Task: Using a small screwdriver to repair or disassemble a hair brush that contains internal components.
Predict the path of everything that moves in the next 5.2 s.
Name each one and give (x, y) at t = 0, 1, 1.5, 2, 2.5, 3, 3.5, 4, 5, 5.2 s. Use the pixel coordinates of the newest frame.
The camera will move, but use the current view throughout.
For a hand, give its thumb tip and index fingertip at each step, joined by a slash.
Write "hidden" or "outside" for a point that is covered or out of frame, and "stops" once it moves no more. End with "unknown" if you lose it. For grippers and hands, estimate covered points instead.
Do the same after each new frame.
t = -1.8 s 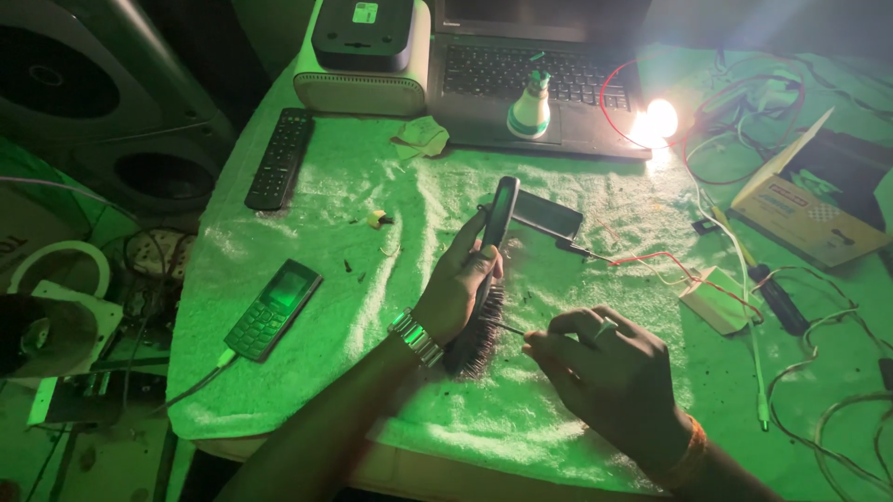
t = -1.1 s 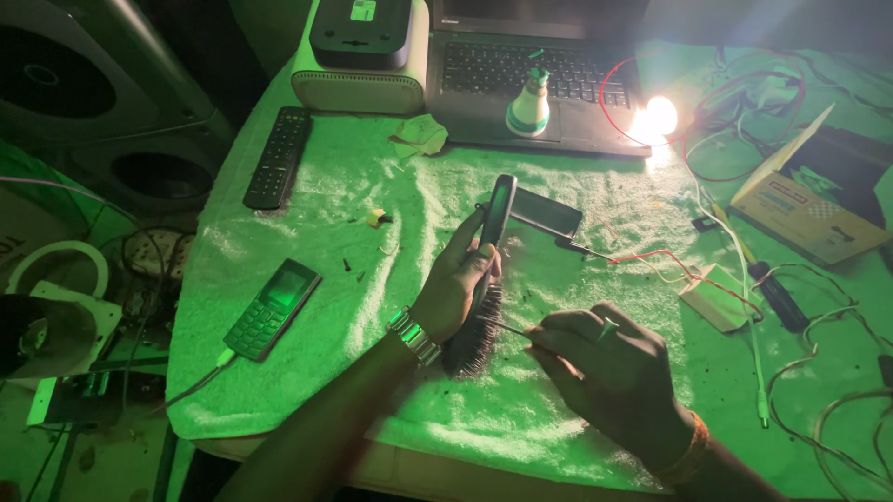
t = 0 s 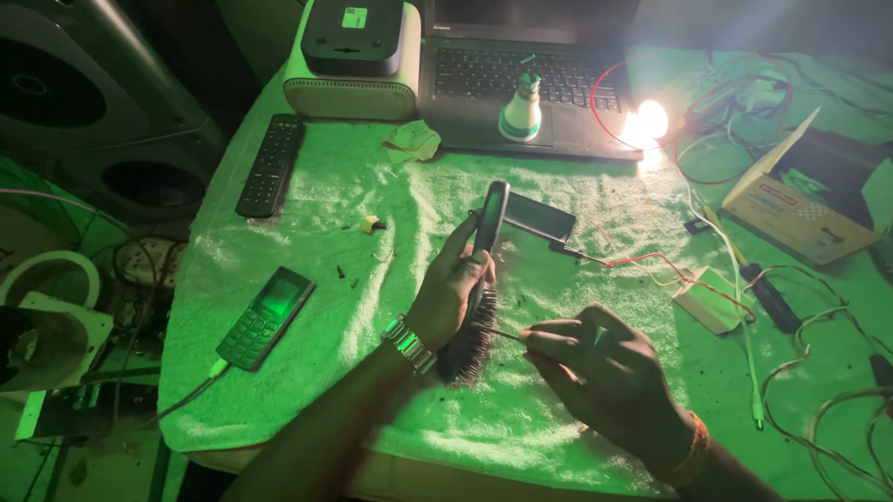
black hair brush: (476, 294) (477, 294) (482, 287) (498, 295) (496, 290) (462, 292) (453, 286) stops
small black-handled screwdriver: (525, 340) (527, 342) (581, 289) (555, 299) (584, 286) (564, 266) (545, 314) (542, 334) (532, 341) (532, 340)
left hand: (484, 256)/(481, 215) (486, 258)/(483, 215) (487, 260)/(467, 206) (499, 266)/(456, 201) (496, 269)/(453, 195) (456, 238)/(463, 203) (451, 231)/(468, 230) (448, 230)/(469, 217) stops
right hand: (526, 358)/(526, 338) (526, 362)/(528, 334) (589, 301)/(585, 283) (581, 313)/(562, 288) (591, 297)/(579, 275) (590, 282)/(570, 268) (564, 328)/(552, 305) (553, 349)/(547, 329) (544, 364)/(534, 344) (543, 357)/(535, 339)

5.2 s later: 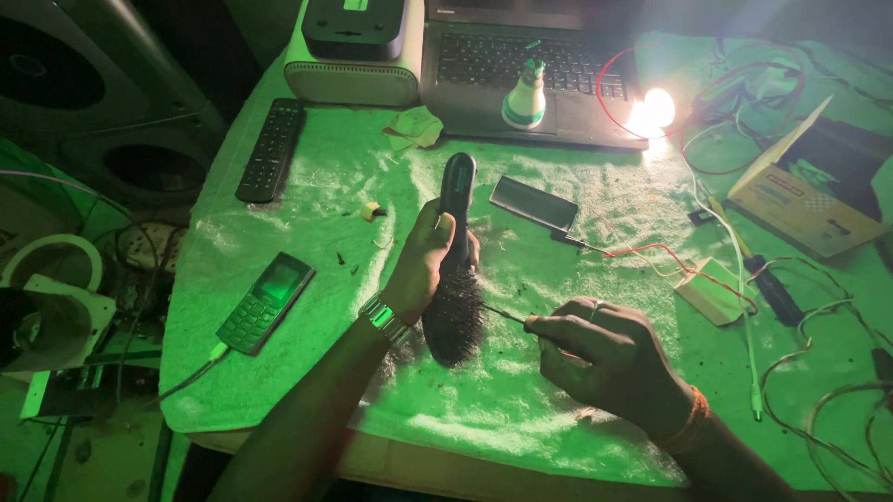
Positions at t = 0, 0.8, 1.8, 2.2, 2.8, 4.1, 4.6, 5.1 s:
small black-handled screwdriver: (530, 325) (515, 324) (516, 316) (503, 315) (499, 335) (487, 313) (496, 314) (514, 314)
right hand: (541, 342)/(533, 324) (527, 347)/(517, 320) (512, 333)/(536, 324) (511, 333)/(527, 320) (492, 347)/(494, 314) (520, 331)/(484, 294) (521, 329)/(492, 283) (521, 318)/(524, 297)

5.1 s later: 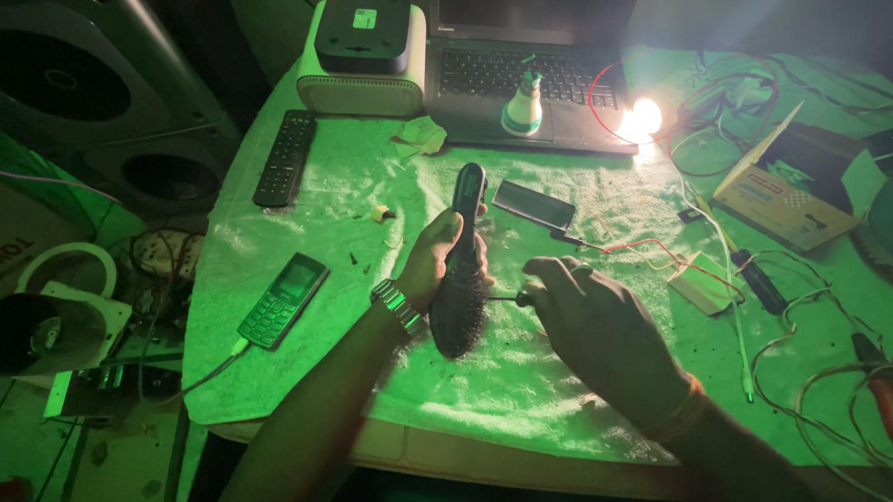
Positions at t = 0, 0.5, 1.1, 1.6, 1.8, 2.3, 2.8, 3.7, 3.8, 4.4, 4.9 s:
small black-handled screwdriver: (525, 298) (555, 283) (542, 301) (537, 299) (537, 300) (534, 301) (531, 304) (529, 305) (529, 305) (511, 294) (495, 297)
right hand: (531, 302)/(534, 282) (566, 300)/(561, 282) (558, 315)/(566, 300) (550, 315)/(556, 299) (550, 314)/(557, 300) (545, 315)/(554, 301) (540, 323)/(552, 307) (540, 323)/(550, 309) (540, 323)/(550, 309) (518, 304)/(529, 266) (523, 311)/(502, 290)

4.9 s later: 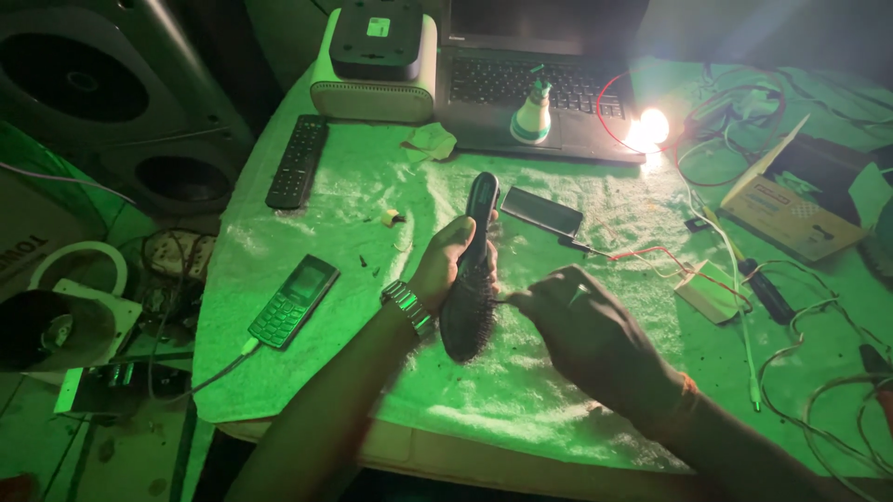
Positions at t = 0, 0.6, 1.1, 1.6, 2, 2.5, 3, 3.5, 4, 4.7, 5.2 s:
black hair brush: (472, 275) (475, 274) (489, 289) (493, 292) (485, 280) (492, 272) (520, 249) (510, 231) (485, 256) (496, 248) (496, 243)
small black-handled screwdriver: (511, 301) (532, 303) (582, 284) (569, 301) (565, 306) (550, 301) (584, 294) (669, 260) (585, 277) hidden hidden
left hand: (468, 219)/(494, 214) (467, 232)/(498, 246) (512, 260)/(498, 252) (513, 259)/(503, 249) (501, 244)/(488, 238) (513, 239)/(487, 229) (552, 226)/(532, 227) (525, 211)/(521, 215) (479, 251)/(482, 190) (485, 256)/(489, 214) (501, 245)/(520, 234)
right hand: (537, 316)/(517, 295) (538, 320)/(531, 298) (606, 309)/(602, 282) (595, 333)/(582, 318) (592, 336)/(574, 313) (585, 318)/(554, 294) (613, 330)/(593, 304) (695, 285)/(696, 252) (546, 293)/(555, 258) (509, 309)/(526, 257) (502, 311)/(527, 243)

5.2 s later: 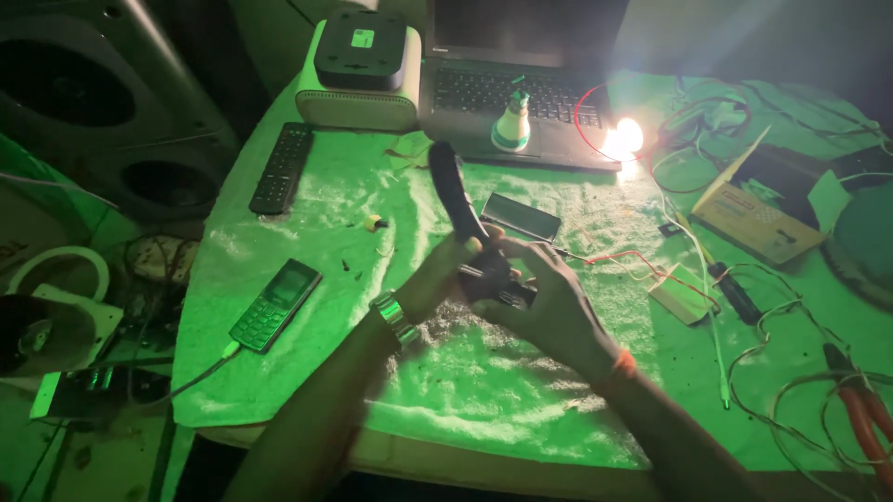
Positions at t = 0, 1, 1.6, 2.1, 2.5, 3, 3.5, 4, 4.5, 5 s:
black hair brush: (474, 240) (443, 225) (431, 226) (431, 251) (430, 262) (433, 267) (433, 273) (433, 272) (492, 295) (482, 274)
small black-handled screwdriver: hidden (527, 287) (519, 283) (522, 273) (526, 277) (531, 276) (539, 286) (533, 280) (586, 237) (550, 252)
left hand: (479, 242)/(500, 233) (443, 215)/(468, 229) (449, 235)/(460, 226) (457, 263)/(461, 234) (462, 275)/(467, 236) (466, 283)/(472, 240) (474, 265)/(474, 239) (475, 269)/(470, 243) (496, 275)/(491, 261) (485, 265)/(494, 250)
right hand: (478, 306)/(503, 239) (533, 300)/(532, 288) (522, 302)/(527, 278) (530, 293)/(526, 270) (532, 292)/(532, 276) (530, 291)/(533, 273) (530, 297)/(538, 275) (532, 291)/(538, 271) (582, 262)/(588, 226) (543, 277)/(539, 241)

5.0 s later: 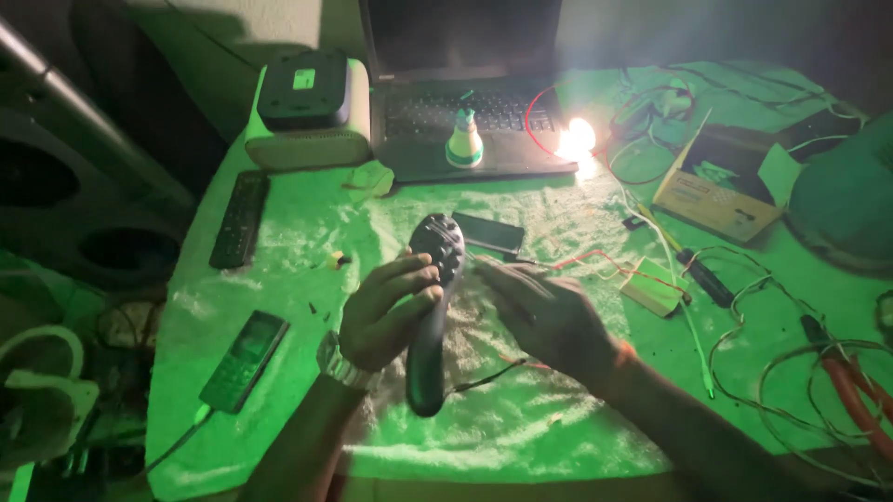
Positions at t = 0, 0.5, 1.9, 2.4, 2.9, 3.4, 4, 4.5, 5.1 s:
black hair brush: (431, 310) (427, 313) (437, 266) (376, 255) (364, 260) (357, 264) stops
small black-handled screwdriver: (500, 273) (517, 257) hidden (536, 303) (536, 303) (536, 303) (538, 276) (445, 343) (434, 329)
left hand: (435, 298)/(437, 284) (430, 303)/(435, 288) (433, 272)/(411, 209) (369, 235)/(366, 219) (357, 236)/(370, 224) (340, 237)/(355, 230) stops
right hand: (496, 300)/(485, 265) (509, 289)/(515, 249) (470, 314)/(458, 274) (537, 417)/(541, 404) (533, 417)/(533, 410) (520, 387)/(509, 376) (542, 313)/(534, 288) (445, 357)/(442, 338) (429, 338)/(438, 332)

